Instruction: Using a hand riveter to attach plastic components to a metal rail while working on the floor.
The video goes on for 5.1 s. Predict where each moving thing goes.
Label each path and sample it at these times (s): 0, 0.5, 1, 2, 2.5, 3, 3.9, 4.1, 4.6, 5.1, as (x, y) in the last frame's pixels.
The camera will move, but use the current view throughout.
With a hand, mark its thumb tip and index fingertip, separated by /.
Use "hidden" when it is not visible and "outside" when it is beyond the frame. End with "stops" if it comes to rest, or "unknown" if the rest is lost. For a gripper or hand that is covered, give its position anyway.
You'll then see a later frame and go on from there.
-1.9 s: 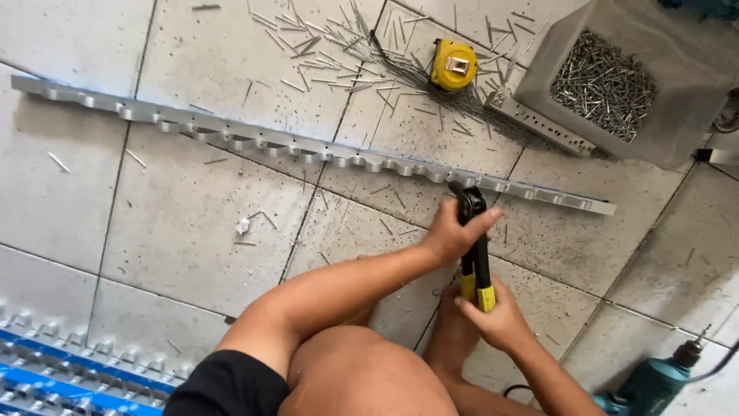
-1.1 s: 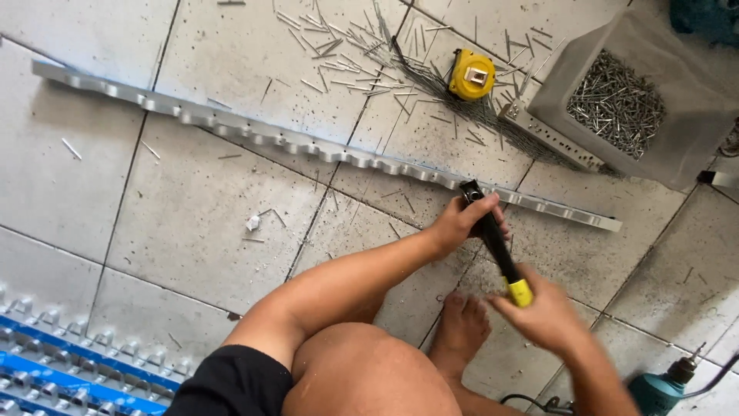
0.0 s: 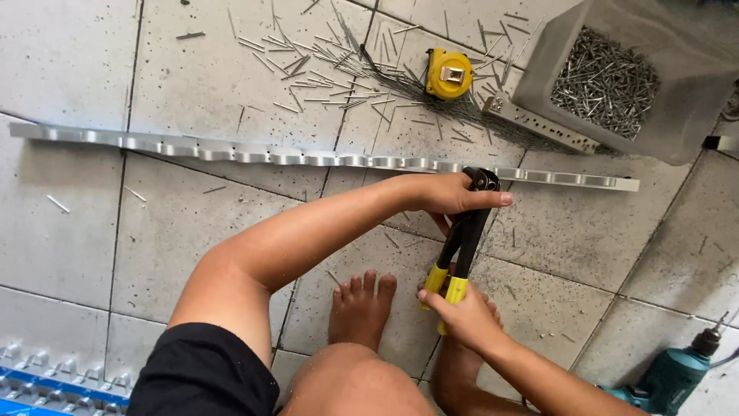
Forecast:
black hand riveter with yellow grips: (466, 235) (491, 227) (493, 219) (487, 217) (485, 213) (511, 209) (440, 274) (439, 269) (430, 272) (428, 272)
long metal rail with wavy clips: (326, 159) (317, 142) (314, 124) (343, 127) (359, 128) (404, 129) stops
left hand: (507, 199)/(475, 217) (442, 197)/(421, 191) (482, 166)/(501, 195) (471, 163)/(495, 195) (473, 158)/(494, 192) (532, 224)/(507, 200) (452, 305)/(436, 262) (450, 303)/(434, 264) (439, 308)/(421, 273) (437, 306)/(423, 274)
right hand: (427, 296)/(435, 293) (489, 287)/(500, 291) (485, 271)/(497, 271) (474, 278)/(487, 259) (468, 264)/(480, 249) (522, 299)/(534, 299) (612, 93)/(613, 93) (589, 62)/(594, 33) (598, 65)/(599, 34) (623, 97)/(633, 75)

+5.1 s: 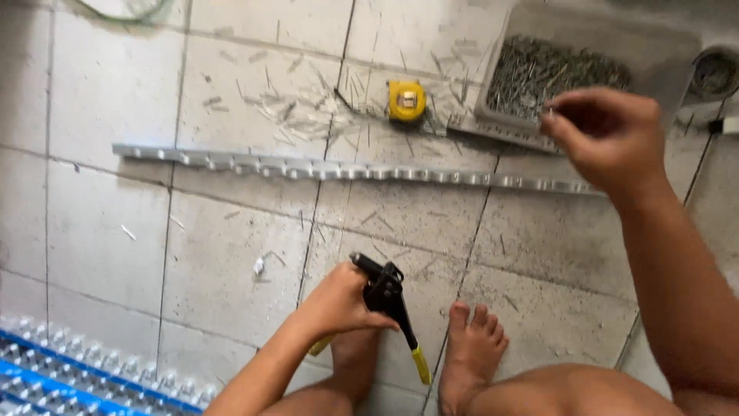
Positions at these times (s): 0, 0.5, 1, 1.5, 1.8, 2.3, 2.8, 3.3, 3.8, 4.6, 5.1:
black hand riveter with yellow grips: (388, 297) (385, 292) (385, 291) (386, 287) (387, 287) (392, 287) (393, 290) (392, 289) (399, 300) (410, 300) (430, 275)
small silver rivet: (548, 112) (477, 225) (473, 220) (470, 217) (468, 213) (461, 218) (450, 219) hidden hidden hidden hidden
left hand: (396, 329)/(384, 299) (401, 331)/(378, 295) (400, 329)/(375, 289) (402, 324)/(381, 286) (402, 323)/(380, 284) (404, 324)/(382, 286) (408, 325)/(386, 288) (396, 322)/(390, 296) (399, 332)/(392, 299) (402, 332)/(395, 297) (420, 274)/(414, 263)
right hand: (548, 126)/(550, 106) (479, 222)/(479, 219) (465, 232)/(470, 228) (471, 218)/(475, 218) (472, 218)/(470, 213) (465, 221)/(466, 218) (452, 215)/(453, 214) (557, 126)/(563, 133) (514, 113)/(513, 103) (576, 75)/(577, 50) (438, 246)/(428, 245)

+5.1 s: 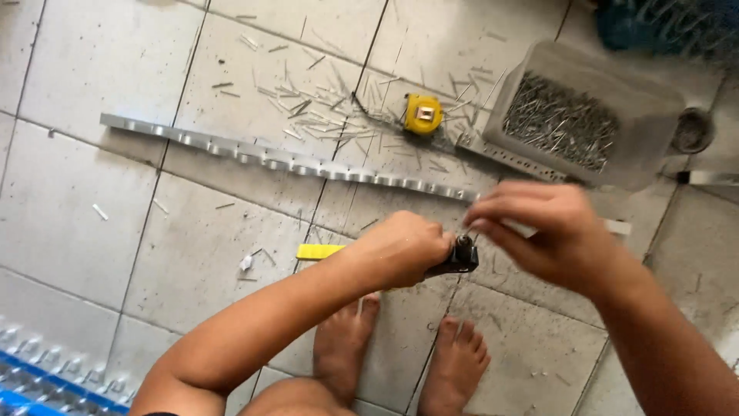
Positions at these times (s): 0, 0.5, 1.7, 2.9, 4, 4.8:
black hand riveter with yellow grips: (445, 261) (447, 263) (487, 240) (475, 244) (481, 217) (438, 256)
left hand: (434, 260)/(430, 249) (421, 260)/(421, 255) (437, 234)/(435, 205) (454, 191)/(478, 220) (490, 243)/(481, 204) (440, 289)/(436, 261)
right hand: (476, 225)/(468, 223) (474, 236)/(468, 226) (477, 294)/(501, 302) (470, 297)/(480, 292) (541, 309)/(548, 322) (548, 109)/(544, 82)

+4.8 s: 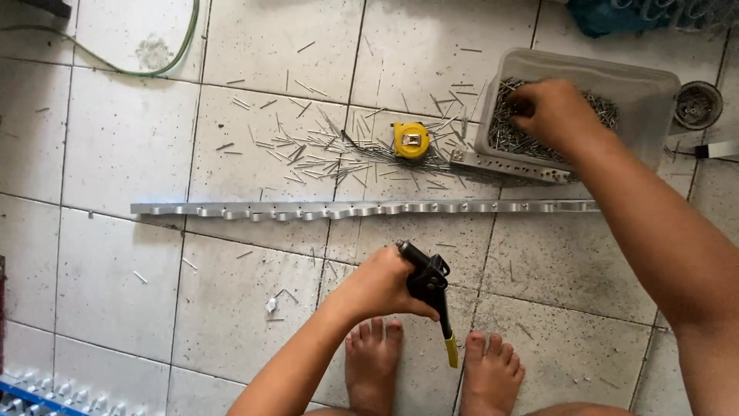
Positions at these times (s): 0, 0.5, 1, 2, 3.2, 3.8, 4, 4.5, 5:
black hand riveter with yellow grips: (428, 284) (437, 284) (446, 297) (453, 251) (462, 249) (459, 253) (460, 256) (458, 242) (441, 228)
small silver rivet: hidden (520, 107) (440, 257) hidden hidden hidden hidden hidden hidden
left hand: (434, 317)/(427, 289) (435, 313)/(431, 284) (425, 312)/(429, 290) (407, 236)/(402, 222) (426, 201)/(455, 224) (420, 209)/(456, 228) (419, 209)/(455, 229) (415, 202)/(452, 221) (446, 251)/(440, 221)
right hand: (517, 124)/(509, 99) (528, 114)/(527, 101) (446, 252)/(436, 250) (452, 308)/(465, 302) (470, 304)/(484, 297) (469, 306)/(479, 297) (484, 312)/(494, 271) (468, 293)/(482, 288) (527, 298)/(544, 317)

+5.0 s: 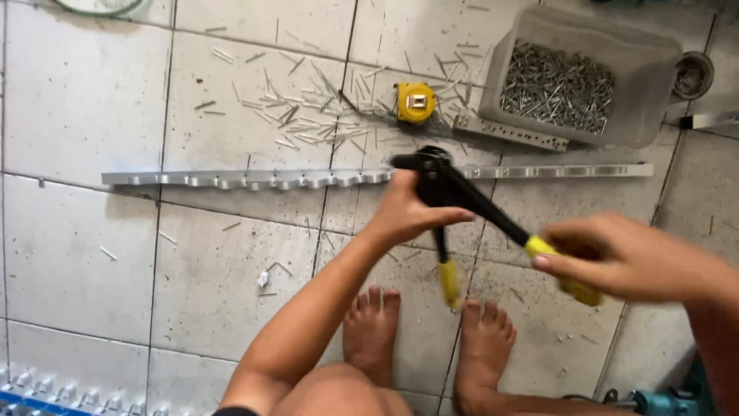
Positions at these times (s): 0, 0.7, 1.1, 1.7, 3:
black hand riveter with yellow grips: (456, 196) (457, 250) (460, 259) (505, 198) (475, 204)
left hand: (466, 219)/(458, 189) (448, 271)/(435, 247) (444, 261)/(435, 257) (510, 212)/(479, 196) (410, 200)/(404, 181)
right hand: (541, 265)/(555, 282) (534, 98)/(533, 91) (469, 216)/(456, 204) (463, 286)/(480, 280) (496, 227)/(513, 238)

